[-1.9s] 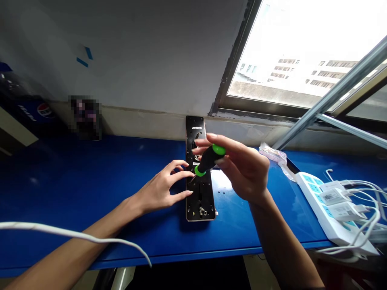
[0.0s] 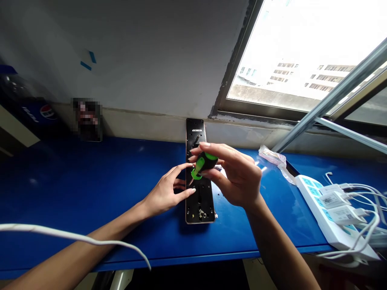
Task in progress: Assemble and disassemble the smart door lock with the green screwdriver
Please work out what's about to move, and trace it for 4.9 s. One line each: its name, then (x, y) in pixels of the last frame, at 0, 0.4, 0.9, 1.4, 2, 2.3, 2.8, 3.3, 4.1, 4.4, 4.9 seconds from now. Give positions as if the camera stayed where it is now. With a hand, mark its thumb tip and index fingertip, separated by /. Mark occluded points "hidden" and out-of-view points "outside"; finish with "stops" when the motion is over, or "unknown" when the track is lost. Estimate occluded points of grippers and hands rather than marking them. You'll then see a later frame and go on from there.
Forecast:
green and black screwdriver: (203, 165) (199, 165) (213, 161) (202, 178) (203, 174) (222, 159) (251, 146) (238, 161) (241, 148) (241, 150) (236, 154)
black smart door lock panel: (198, 172) (198, 172) (198, 173) (198, 176) (198, 175) (198, 179) stops
tiny black screw: (218, 194) (218, 194) (218, 194) (218, 194) (218, 194) (218, 194) (218, 194) (242, 193) (195, 180) (195, 181) (198, 187)
left hand: (196, 190)/(193, 166) (196, 190)/(193, 167) (194, 192)/(194, 165) (196, 198)/(196, 167) (196, 198)/(196, 168) (196, 204)/(198, 172) (201, 200)/(204, 175) (224, 193)/(222, 190) (192, 185)/(194, 179) (192, 186)/(193, 185) (197, 191)/(192, 192)
right hand: (203, 171)/(202, 143) (199, 174)/(194, 145) (205, 173)/(219, 141) (193, 189)/(194, 164) (195, 187)/(198, 158) (209, 175)/(228, 139) (236, 159)/(259, 128) (234, 168)/(235, 146) (227, 155)/(254, 131) (225, 157)/(253, 134) (218, 167)/(248, 134)

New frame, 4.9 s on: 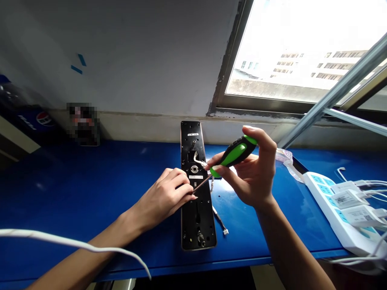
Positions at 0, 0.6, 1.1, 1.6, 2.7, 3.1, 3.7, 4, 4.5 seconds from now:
green and black screwdriver: (232, 155) (244, 149) (239, 153) (240, 152) (241, 150) (228, 157) (240, 160) (238, 158) (235, 155)
left hand: (194, 195)/(190, 196) (199, 199)/(201, 182) (184, 181)/(197, 181) (180, 186)/(199, 183) (192, 184)/(205, 178) (193, 185)/(204, 181) stops
right hand: (213, 170)/(243, 133) (226, 163)/(263, 128) (221, 166)/(253, 131) (220, 167)/(255, 131) (222, 165)/(256, 128) (218, 174)/(240, 134) (241, 164)/(250, 139) (240, 161)/(252, 136) (247, 157)/(244, 131)

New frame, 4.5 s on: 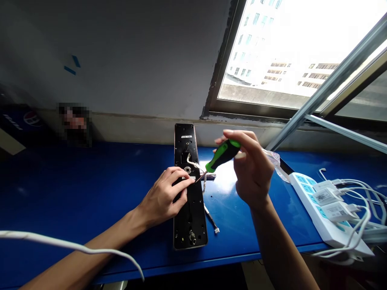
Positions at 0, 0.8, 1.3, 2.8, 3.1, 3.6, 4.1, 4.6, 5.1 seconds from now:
green and black screwdriver: (221, 155) (222, 155) (221, 156) (228, 159) (217, 163) (217, 143) (204, 127) stops
tiny black screw: (212, 197) (212, 197) (212, 197) (212, 197) (213, 196) (206, 197) (191, 178) (183, 177) (182, 177)
left hand: (185, 188)/(197, 181) (185, 188)/(197, 180) (186, 188)/(197, 180) (195, 199)/(205, 186) (197, 200)/(206, 187) (183, 186)/(194, 177) (181, 185)/(188, 169) (185, 183)/(184, 177) (182, 179)/(184, 178)
right hand: (232, 157)/(228, 134) (232, 159)/(229, 132) (226, 161)/(230, 136) (220, 167)/(225, 144) (211, 170)/(211, 151) (208, 156)/(211, 123) (194, 139)/(200, 104) (191, 139)/(204, 106) (190, 136)/(205, 104)

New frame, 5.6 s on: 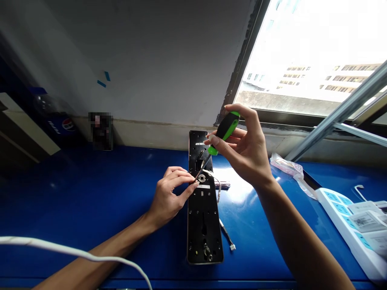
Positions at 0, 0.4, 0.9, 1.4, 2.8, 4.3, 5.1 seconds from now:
green and black screwdriver: (223, 133) (208, 137) (206, 149) (209, 146) (214, 151) (207, 149) (208, 148)
left hand: (197, 184)/(197, 183) (197, 186)/(197, 175) (195, 186)/(196, 175) (196, 187)/(196, 172) stops
right hand: (210, 144)/(225, 109) (203, 153)/(211, 108) (193, 164)/(196, 128) (214, 144)/(205, 122) (209, 153)/(205, 132) (212, 151)/(202, 126) (216, 148)/(205, 123)

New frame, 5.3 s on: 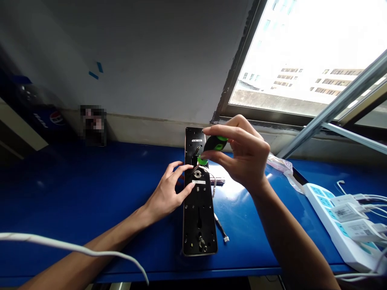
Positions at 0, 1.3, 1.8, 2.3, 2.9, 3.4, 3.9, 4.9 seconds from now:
green and black screwdriver: (212, 147) (201, 143) (230, 140) (233, 170) (221, 190) stops
left hand: (194, 182)/(192, 167) (197, 183)/(195, 164) (194, 183)/(192, 161) (205, 187)/(212, 178) (211, 197)/(213, 181) (211, 197)/(213, 183) (211, 189)/(213, 179) (184, 168)/(175, 178)
right hand: (203, 152)/(205, 128) (197, 154)/(191, 130) (217, 149)/(233, 121) (229, 171)/(225, 166) (233, 195)/(214, 188) (226, 194)/(214, 191) (218, 192)/(211, 187) (220, 171)/(214, 170)

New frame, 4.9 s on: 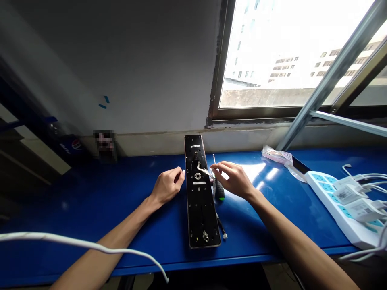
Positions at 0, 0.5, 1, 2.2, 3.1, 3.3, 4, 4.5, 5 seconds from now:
black smart door lock panel: (200, 189) (200, 189) (200, 189) (200, 189) (199, 189) (200, 189) (200, 188) (200, 189) (198, 180)
left hand: (184, 172)/(177, 182) (185, 174)/(184, 179) (186, 175)/(185, 178) (185, 174)/(184, 174) (188, 178)/(187, 176) (188, 178)/(187, 175) (189, 178)/(188, 175) (197, 187)/(190, 165) (197, 177)/(189, 167)
right hand: (216, 170)/(211, 171) (220, 167)/(211, 164) (215, 170)/(211, 171) (215, 170)/(209, 169) (210, 180)/(210, 176) (211, 182)/(212, 176) (213, 182)/(213, 176) (213, 182)/(213, 176) (217, 172)/(214, 170)

